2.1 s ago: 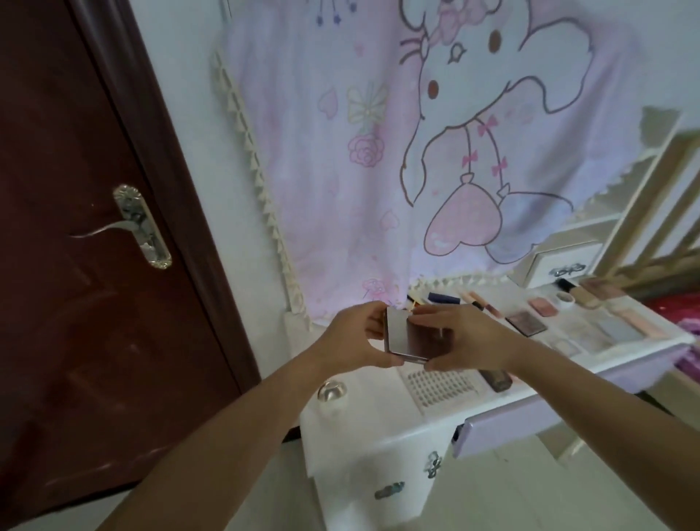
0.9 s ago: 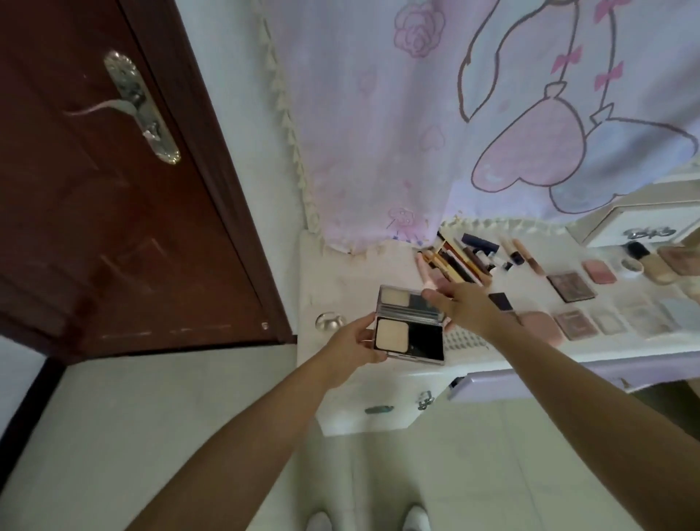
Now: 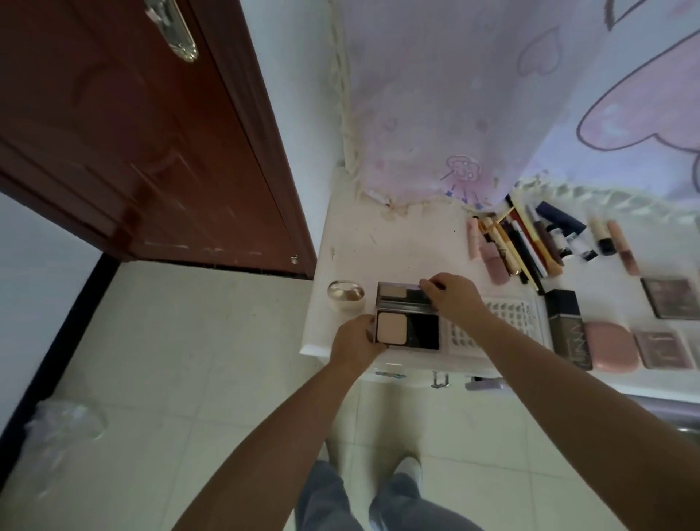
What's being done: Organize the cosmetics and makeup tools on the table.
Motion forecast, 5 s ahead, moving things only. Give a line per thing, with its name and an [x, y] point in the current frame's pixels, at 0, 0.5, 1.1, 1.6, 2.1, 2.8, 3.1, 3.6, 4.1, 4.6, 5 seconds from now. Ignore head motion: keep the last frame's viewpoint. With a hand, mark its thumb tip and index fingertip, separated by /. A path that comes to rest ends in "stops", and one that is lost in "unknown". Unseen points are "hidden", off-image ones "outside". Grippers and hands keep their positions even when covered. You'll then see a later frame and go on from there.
clear false eyelash case: [501, 323] [479, 325] [537, 308] [625, 296] [560, 293] [421, 249] [385, 187] [376, 246] [381, 260] [389, 252] [379, 252]
square foundation bottle with black cap: [568, 328] [568, 328] [568, 328] [568, 328] [568, 328] [568, 328] [568, 328] [568, 328] [568, 328] [566, 336] [566, 343]
left hand: [384, 346]/[377, 324] [381, 344]/[379, 318] [487, 346]/[462, 269] [654, 365]/[619, 203] [520, 283]/[576, 236] [377, 232]/[390, 190] [329, 166]/[346, 151] [341, 245]/[340, 231] [346, 263]/[343, 236] [392, 218]/[388, 195] [531, 318]/[523, 297]
right hand: [420, 276]/[424, 287] [495, 368]/[475, 294] [557, 371]/[541, 273] [632, 387]/[623, 249] [660, 330]/[546, 239] [587, 78]/[558, 116] [458, 131]/[465, 114] [416, 198]/[409, 192] [417, 199]/[421, 195] [487, 220]/[480, 214] [542, 298]/[565, 283]

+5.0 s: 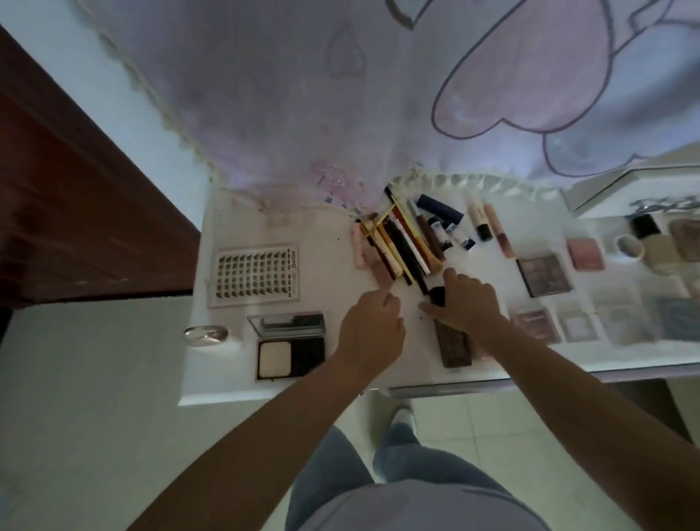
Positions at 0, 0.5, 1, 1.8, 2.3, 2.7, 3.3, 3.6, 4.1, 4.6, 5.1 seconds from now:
square foundation bottle with black cap: [452, 337] [453, 324] [470, 296] [439, 338] [413, 356] [368, 329] [358, 323] stops
round pink powder compact: [489, 338] [489, 338] [489, 338] [489, 338] [489, 338] [489, 338] [489, 338] [483, 343] [489, 374] [504, 367] [493, 398]
left hand: [402, 328]/[396, 305] [413, 357]/[384, 320] [458, 315]/[442, 301] [435, 348]/[429, 346] [410, 367]/[399, 350] [362, 353]/[357, 321] [354, 339]/[352, 314] [352, 377]/[342, 359] [453, 378]/[442, 344] [459, 364]/[441, 332] [439, 386]/[423, 346]
right hand: [421, 299]/[444, 278] [449, 297]/[459, 292] [497, 257]/[507, 271] [437, 298]/[453, 311] [436, 313]/[415, 304] [423, 346]/[410, 316] [443, 360]/[422, 326] [476, 365]/[458, 307] [485, 394]/[455, 336] [489, 378]/[457, 325] [457, 357]/[437, 341]

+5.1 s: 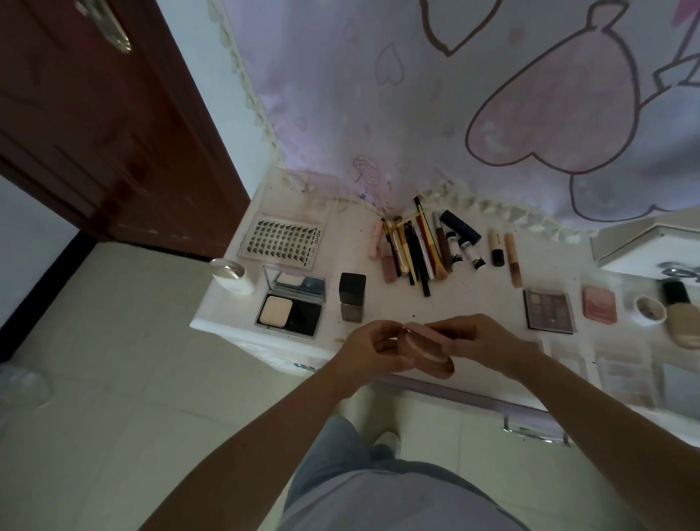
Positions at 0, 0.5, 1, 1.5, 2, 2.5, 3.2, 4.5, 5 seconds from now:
round pink powder compact: [428, 349] [387, 332] [393, 329] stops
small four-color eyeshadow palette: [528, 353] [528, 353] [528, 353] [520, 354] [496, 367] [470, 356] [450, 337] [442, 347] [451, 348]
left hand: [405, 366]/[403, 332] [371, 350]/[371, 339] [376, 349]/[377, 351] [437, 423]/[442, 403] [472, 376]/[462, 326] [445, 365]/[449, 334] [430, 345]/[433, 314] [429, 366]/[407, 357] [456, 374]/[437, 363]
right hand: [427, 343]/[415, 328] [404, 299]/[394, 298] [442, 297]/[435, 290] [518, 364]/[509, 325] [496, 389]/[486, 361] [468, 377]/[460, 340] [453, 348]/[445, 327] [445, 300]/[437, 316] [526, 310]/[514, 301]

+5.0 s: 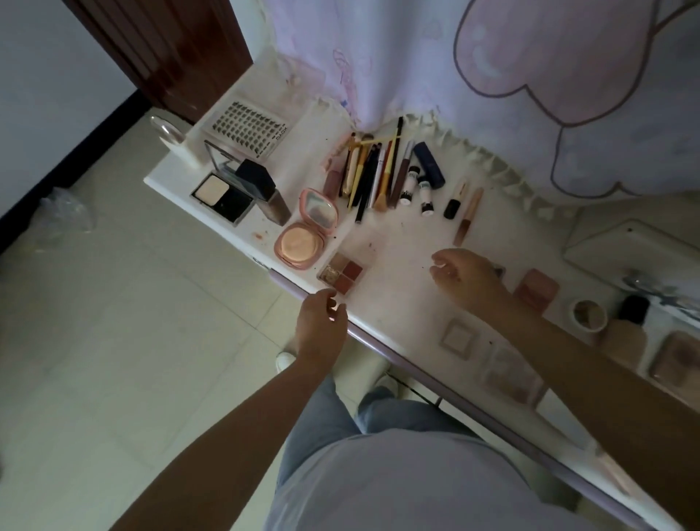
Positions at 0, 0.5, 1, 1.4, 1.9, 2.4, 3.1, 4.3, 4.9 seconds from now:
small clear case of white highlighter: [458, 338] [454, 336] [441, 311] [457, 310] [453, 291] [435, 327] [376, 305] stops
clear pastel eyeshadow palette: [512, 374] [512, 374] [512, 374] [512, 374] [512, 374] hidden hidden [506, 370] [477, 361]
left hand: [337, 298]/[329, 285] [394, 344]/[393, 308] [413, 326]/[434, 295] [433, 311]/[450, 289] [424, 297]/[431, 288] [409, 344]/[418, 326] [360, 313]/[356, 301] [421, 368]/[425, 331] [431, 377]/[472, 330]
right hand: [431, 262]/[430, 252] [458, 379]/[458, 359] [434, 341]/[438, 299] [459, 352]/[446, 276] [466, 312]/[460, 265] [442, 325]/[436, 306] [399, 283]/[392, 295] [519, 451]/[517, 387] [452, 388]/[473, 321]

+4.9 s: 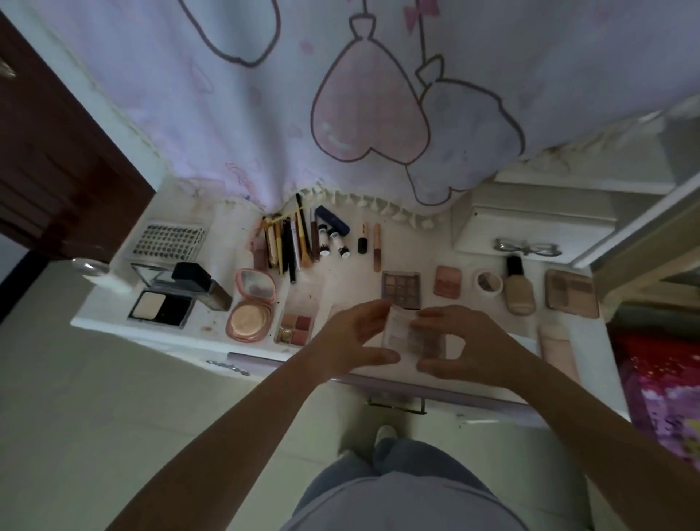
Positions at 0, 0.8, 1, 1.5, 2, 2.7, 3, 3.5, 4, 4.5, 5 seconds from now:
clear pastel eyeshadow palette: [413, 334] [348, 337] [364, 352] [381, 363] [379, 353] [382, 349] stops
brown nine-pan eyeshadow palette: [400, 290] [400, 290] [400, 290] [400, 290] [400, 290] [398, 272] [446, 287] [505, 321] [449, 356] [438, 358] [440, 355]
left hand: [392, 367]/[402, 315] [318, 356]/[332, 316] [340, 375]/[343, 344] [368, 384]/[357, 367] [363, 372]/[351, 362] [370, 363]/[360, 350] [431, 320]/[395, 299] [524, 314]/[454, 303] [434, 377]/[416, 366] [425, 377]/[413, 378] [427, 376]/[418, 374]
right hand: [409, 366]/[403, 312] [361, 323]/[347, 298] [394, 303]/[380, 312] [392, 305]/[397, 323] [396, 293]/[403, 315] [405, 288]/[392, 261] [451, 312]/[434, 288] [505, 321]/[488, 304] [459, 297]/[449, 307] [450, 297]/[457, 315] [459, 307]/[458, 317]

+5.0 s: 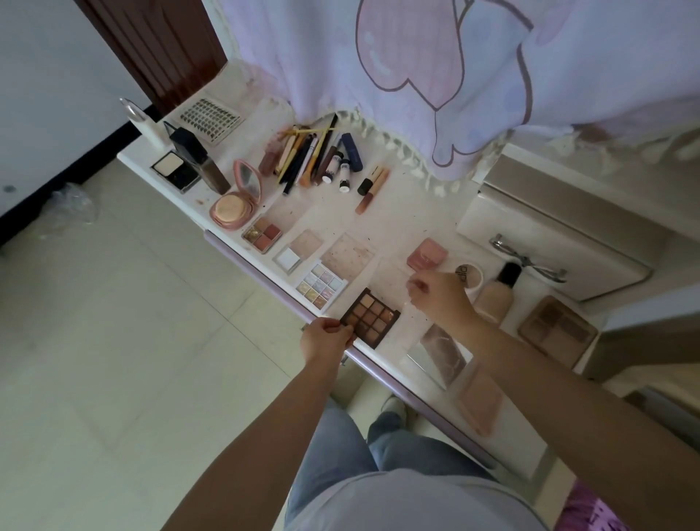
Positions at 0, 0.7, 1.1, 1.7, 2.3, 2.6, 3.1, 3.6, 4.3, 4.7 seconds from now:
mirrored silver contour palette: [440, 355] [440, 355] [430, 348] [378, 375] [327, 384] [304, 456] [231, 451] [388, 417] [459, 387] [508, 393]
left hand: [348, 329]/[341, 324] [347, 340]/[343, 328] [375, 345]/[378, 333] [371, 351]/[375, 346] [331, 282]/[334, 291] [329, 299]/[333, 310] [259, 320]/[261, 307] [361, 358]/[359, 353] [384, 363]/[378, 362] [422, 391]/[415, 374]
right hand: [412, 283]/[409, 292] [426, 371]/[441, 318] [416, 366]/[440, 341] [375, 384]/[366, 363] [337, 325]/[355, 341] [342, 335]/[374, 368] [315, 296]/[310, 299] [422, 310]/[426, 327] [434, 323]/[424, 310] [549, 401]/[509, 386]

